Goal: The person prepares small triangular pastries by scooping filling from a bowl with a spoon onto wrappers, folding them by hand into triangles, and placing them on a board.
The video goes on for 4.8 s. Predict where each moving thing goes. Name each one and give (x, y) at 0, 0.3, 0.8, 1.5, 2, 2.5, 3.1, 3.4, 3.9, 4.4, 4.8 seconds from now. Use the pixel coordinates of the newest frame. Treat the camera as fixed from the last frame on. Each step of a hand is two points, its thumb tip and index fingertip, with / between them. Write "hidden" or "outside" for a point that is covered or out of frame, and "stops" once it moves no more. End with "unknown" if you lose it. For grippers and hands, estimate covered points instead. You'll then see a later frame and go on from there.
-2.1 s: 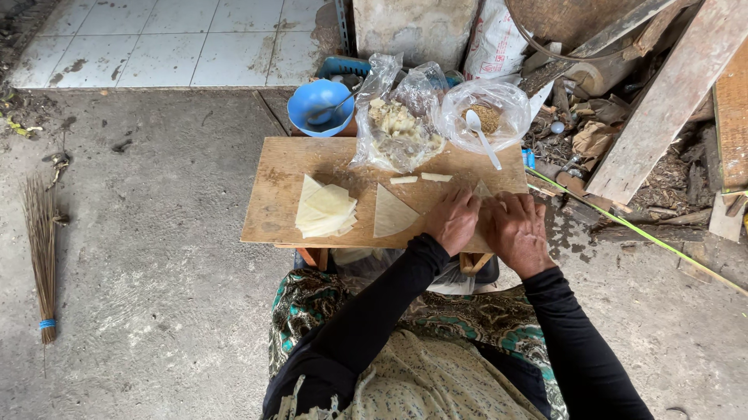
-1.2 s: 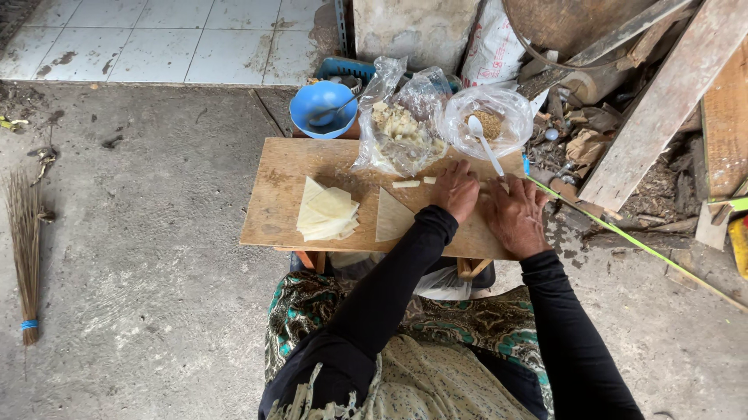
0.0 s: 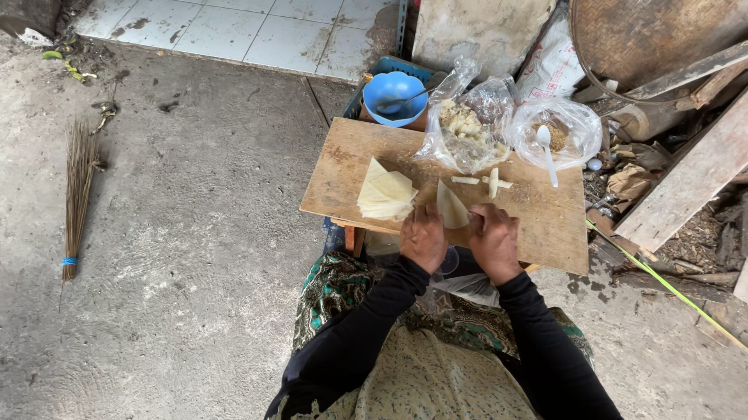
white plastic spoon: (547, 149) (547, 149) (547, 148) (550, 148) (548, 155) (567, 166) (484, 228) (488, 220) (558, 146) stops
triangular pastry wrapper: (451, 208) (466, 214) stops
right hand: (475, 214)/(475, 213) (494, 228)/(495, 225) (548, 179)/(566, 171) (575, 176)/(578, 171) (574, 175)/(575, 169) (600, 205)/(598, 198) (524, 255)/(525, 245) (538, 252)/(532, 244) (593, 166)/(600, 155) (493, 146)/(475, 130) (488, 148)/(477, 137)

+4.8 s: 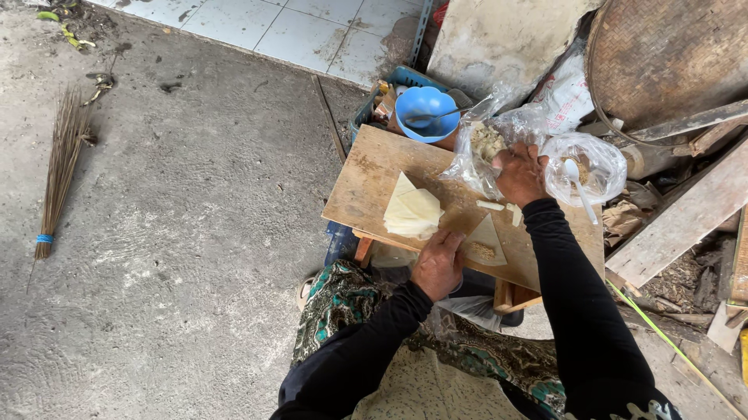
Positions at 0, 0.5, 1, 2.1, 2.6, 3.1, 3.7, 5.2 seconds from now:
left hand: (459, 252)/(461, 237) (460, 249)/(462, 235) (461, 249)/(463, 237) (469, 244)/(466, 242) (474, 236)/(475, 226) (474, 239)/(478, 228) (474, 241)/(472, 236) (482, 239)/(478, 235)
right hand: (506, 176)/(496, 164) (515, 240)/(496, 213) (505, 238)/(500, 217) (503, 258)/(509, 253) (504, 262)/(512, 252) (506, 257)/(511, 252) (504, 257)/(509, 253) (503, 255)/(496, 243)

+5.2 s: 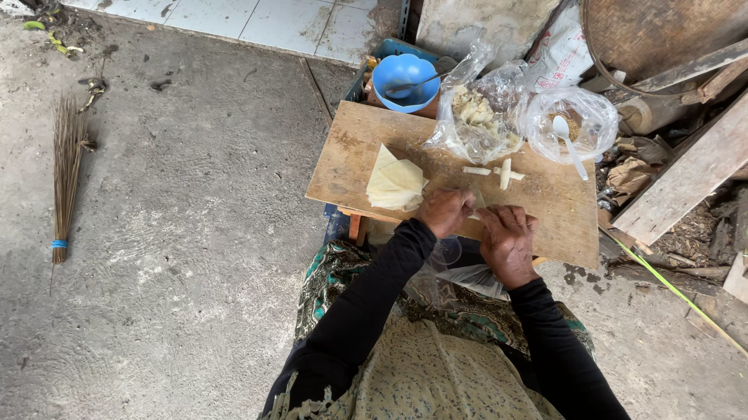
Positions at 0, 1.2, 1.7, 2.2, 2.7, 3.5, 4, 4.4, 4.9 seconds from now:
triangular pastry wrapper: (477, 208) (477, 205) (481, 204) (484, 187) (523, 175) hidden hidden hidden hidden
small rolled pastry: (476, 170) (476, 170) (476, 170) (476, 170) (476, 170) (476, 170) (478, 176) (479, 283) hidden
clear plastic bag: (450, 281) (450, 281) (450, 281) (450, 281) (450, 281) (419, 278) (434, 279) (428, 278) (439, 283)
left hand: (471, 210)/(467, 206) (462, 201)/(469, 195) (466, 211)/(469, 192) (465, 186)/(467, 175) (466, 210)/(463, 204) (411, 314)/(406, 299) (425, 322)/(424, 297) (429, 325)/(434, 320) (419, 324)/(434, 327)
right hand: (489, 223)/(481, 212) (490, 209)/(484, 202) (480, 219)/(486, 197) (478, 203)/(486, 183) (519, 182)/(525, 184) (499, 179)/(502, 172) (488, 184)/(491, 167) (482, 297)/(478, 286) (484, 279)/(482, 283)

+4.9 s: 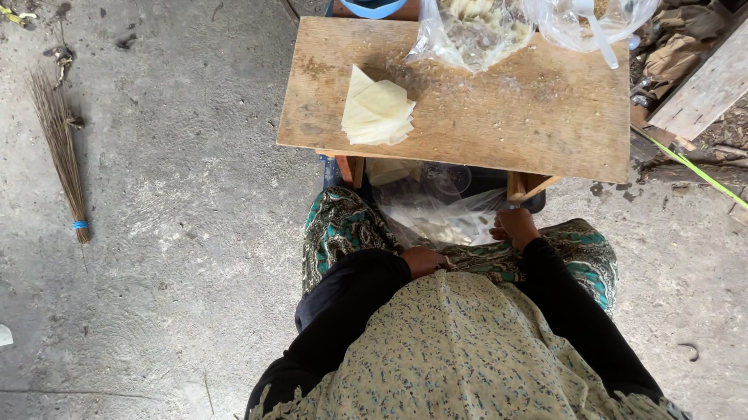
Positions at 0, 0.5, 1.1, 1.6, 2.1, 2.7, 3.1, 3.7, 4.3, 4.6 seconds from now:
triangular pastry wrapper: hidden hidden hidden hidden (434, 228) (471, 114) (453, 138) stops
triangular pastry wrapper: hidden hidden hidden hidden hidden hidden hidden hidden (427, 223) (450, 210)
triangular pastry wrappers: hidden hidden (395, 89) (431, 179) (407, 223) (398, 227) (402, 227) (424, 215) (421, 228) (409, 224)
left hand: (430, 267)/(446, 268) (450, 262)/(452, 256) (443, 256)/(444, 250) (403, 215)/(411, 194) (400, 221)/(416, 213) (388, 226)/(402, 219) (389, 227)/(402, 216) (403, 227)/(423, 208) (409, 228)/(423, 218) (392, 225)/(407, 216)
right hand: (493, 212)/(492, 216) (418, 169)/(409, 149) (408, 87)/(405, 80) (447, 174)/(437, 170) (437, 217)/(429, 205) (476, 130)/(467, 126) (467, 166)/(454, 149) (422, 243)/(419, 232) (433, 236)/(426, 228) (474, 210)/(464, 210)

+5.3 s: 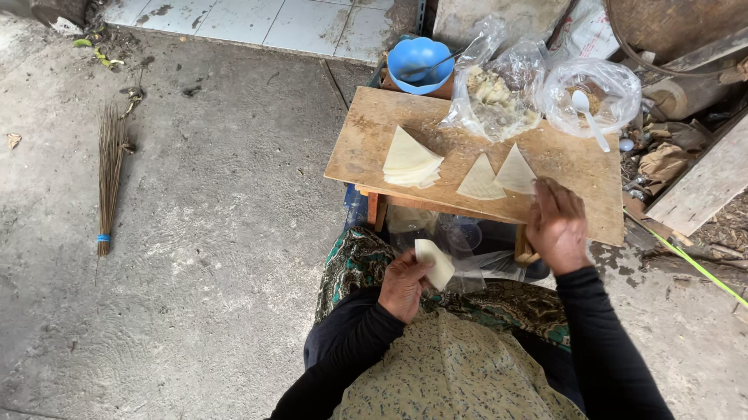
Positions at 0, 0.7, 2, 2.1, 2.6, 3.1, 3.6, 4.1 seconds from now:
triangular pastry wrapper: hidden (450, 265) (556, 192) (554, 191) (551, 199) stops
triangular pastry wrapper: hidden hidden hidden hidden hidden (472, 274) (512, 257) (552, 219)
triangular pastry wrappers: (434, 264) (448, 265) (435, 270) (438, 270) (444, 275) (455, 278) (446, 273) (443, 276)
left hand: (429, 264)/(431, 254) (439, 264)/(444, 256) (417, 262)/(430, 253) (419, 264)/(431, 256) (431, 267)/(437, 259) (446, 271)/(447, 265) (430, 268)/(433, 258) (434, 271)/(435, 262)
right hand: (536, 199)/(532, 185) (455, 273)/(451, 262) (569, 207)/(566, 205) (566, 215)/(566, 209) (557, 219)/(558, 218) (479, 277)/(474, 267) (538, 258)/(529, 248) (574, 215)/(567, 210)

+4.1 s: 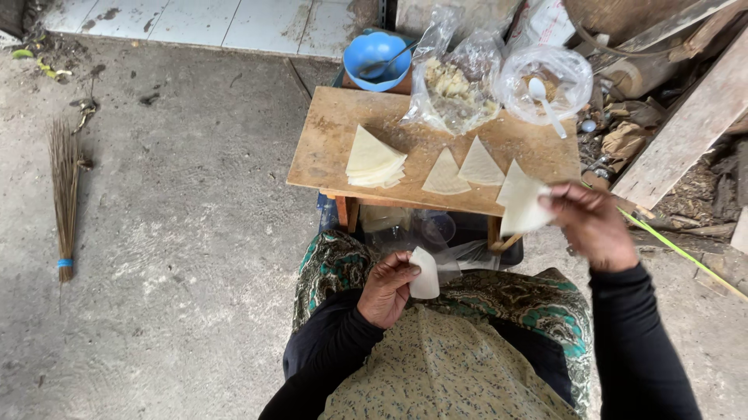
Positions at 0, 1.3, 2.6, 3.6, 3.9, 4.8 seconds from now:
triangular pastry wrapper: (526, 210) (549, 183) (553, 188) stops
triangular pastry wrappers: (423, 274) (427, 267) (450, 269) (432, 168) (424, 171) (423, 176)
clear plastic bag: (450, 259) (450, 259) (450, 259) (424, 264) (431, 268) (418, 262)
left hand: (414, 270)/(414, 261) (416, 262)/(418, 253) (445, 271)/(443, 256) (399, 261)/(397, 257) (399, 262)/(398, 260) (360, 242)/(369, 243)
right hand: (546, 204)/(540, 200) (567, 205)/(563, 208) (461, 263)/(453, 250) (444, 189)/(436, 184) (451, 188)/(434, 188) (513, 231)/(518, 217)

